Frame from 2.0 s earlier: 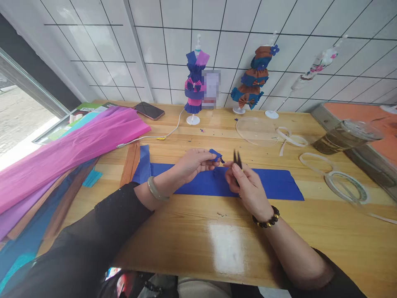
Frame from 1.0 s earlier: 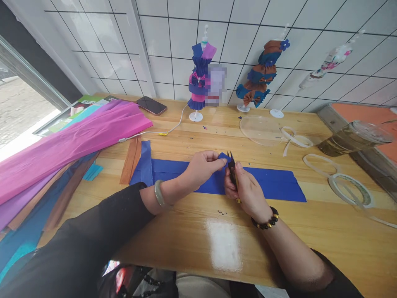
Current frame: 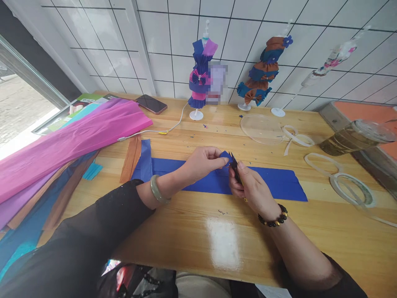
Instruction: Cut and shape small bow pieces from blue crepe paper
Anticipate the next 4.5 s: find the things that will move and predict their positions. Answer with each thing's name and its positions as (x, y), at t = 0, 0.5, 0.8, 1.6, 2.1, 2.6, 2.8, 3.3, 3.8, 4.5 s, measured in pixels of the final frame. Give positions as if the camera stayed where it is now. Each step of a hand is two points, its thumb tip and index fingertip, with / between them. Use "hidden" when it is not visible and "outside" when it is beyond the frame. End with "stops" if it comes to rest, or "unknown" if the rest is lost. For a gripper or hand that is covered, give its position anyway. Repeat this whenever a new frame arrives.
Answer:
small blue crepe paper piece: (225, 157) (224, 159) (224, 159) (221, 163) (218, 166) (221, 161) (222, 160) (222, 162) stops
black and yellow thread snips: (235, 168) (234, 170) (233, 170) (229, 172) (226, 173) (230, 168) (230, 168) (229, 170) stops
left hand: (231, 161)/(226, 165) (229, 163)/(223, 166) (227, 163)/(224, 166) (222, 167)/(220, 170) (219, 170)/(216, 173) (222, 157)/(221, 168) (225, 163)/(222, 167) (224, 166)/(220, 169) (224, 169)/(220, 174) (224, 169)/(221, 174)
right hand: (238, 163)/(233, 178) (236, 164)/(233, 180) (236, 165)/(234, 181) (231, 170)/(234, 189) (228, 174)/(232, 190) (231, 168)/(234, 183) (232, 167)/(234, 182) (231, 167)/(231, 183) (230, 167)/(232, 184) (228, 170)/(230, 186)

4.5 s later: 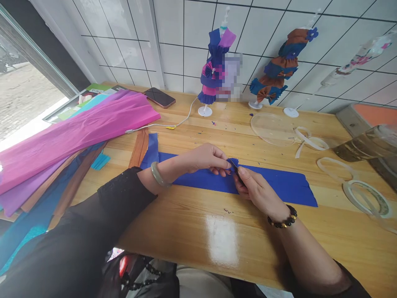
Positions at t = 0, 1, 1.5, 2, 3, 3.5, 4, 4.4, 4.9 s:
left hand: (233, 168)/(230, 173) (232, 167)/(232, 170) (232, 168)/(231, 171) (232, 162)/(232, 169) (238, 163)/(234, 167) (237, 164)/(232, 167) (241, 163)/(235, 167) (242, 163)/(239, 168) (241, 165)/(234, 164)
right hand: (238, 169)/(238, 185) (238, 168)/(239, 184) (237, 169)/(239, 185) (238, 168)/(240, 184) (244, 163)/(241, 178) (240, 165)/(239, 180) (245, 162)/(238, 178) stops

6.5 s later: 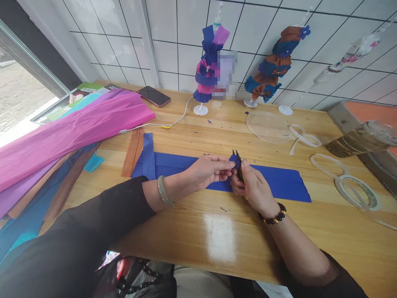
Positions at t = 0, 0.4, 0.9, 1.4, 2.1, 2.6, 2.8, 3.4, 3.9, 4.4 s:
right hand: (244, 160)/(237, 179) (243, 161)/(237, 178) (243, 161)/(237, 179) (245, 161)/(246, 185) (246, 162)/(242, 183) (247, 162)/(242, 183) (247, 161)/(241, 182) (246, 163)/(244, 183) (243, 165)/(245, 187) (245, 164)/(245, 187)

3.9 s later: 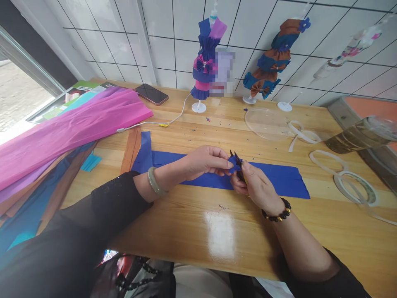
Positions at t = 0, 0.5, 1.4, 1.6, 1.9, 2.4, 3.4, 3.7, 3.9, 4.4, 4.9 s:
left hand: (234, 167)/(229, 165) (234, 167)/(228, 165) (230, 168)/(226, 168) (227, 170)/(224, 167) (223, 169)/(222, 168) (230, 164)/(230, 162) (233, 160)/(230, 162) (235, 159)/(230, 163) (235, 162)/(232, 165) stops
right hand: (241, 162)/(244, 185) (243, 161)/(243, 184) (239, 164)/(233, 181) (236, 166)/(228, 180) (234, 166)/(230, 183) (241, 162)/(236, 178) (241, 158)/(234, 173) (241, 158)/(234, 174) (242, 158)/(237, 179) (240, 159)/(234, 175) (240, 159)/(234, 175)

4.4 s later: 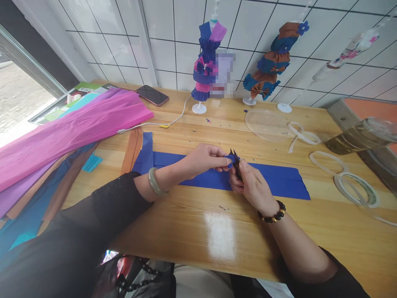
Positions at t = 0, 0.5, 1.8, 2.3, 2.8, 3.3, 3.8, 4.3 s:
small blue crepe paper piece: (232, 159) (231, 160) (226, 164) (228, 158) stops
left hand: (233, 163)/(230, 164) (233, 163)/(230, 164) (227, 167)/(226, 171) (234, 163)/(228, 166) (230, 164)/(224, 167) (227, 166)/(226, 171) (228, 167)/(227, 171) (230, 166)/(229, 170)
right hand: (240, 160)/(234, 176) (241, 160)/(234, 176) (234, 165)/(233, 181) (238, 160)/(236, 177) (235, 163)/(234, 178) (234, 165)/(233, 182) (234, 164)/(233, 181) (237, 163)/(235, 180)

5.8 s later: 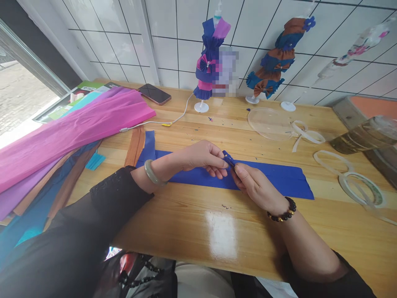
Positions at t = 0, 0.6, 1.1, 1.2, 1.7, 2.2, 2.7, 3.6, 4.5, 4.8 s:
left hand: (230, 168)/(227, 171) (229, 170)/(227, 172) (230, 160)/(227, 170) (229, 158)/(227, 169) (229, 164)/(228, 168) (229, 164)/(227, 169) (230, 164)/(228, 168) (234, 161)/(230, 167) stops
right hand: (236, 168)/(239, 184) (234, 170)/(238, 184) (236, 164)/(236, 180) (237, 163)/(237, 179) (235, 166)/(235, 180) (235, 166)/(236, 181) (235, 166)/(237, 182) (241, 159)/(238, 177) (238, 159)/(234, 175) (239, 158)/(234, 176)

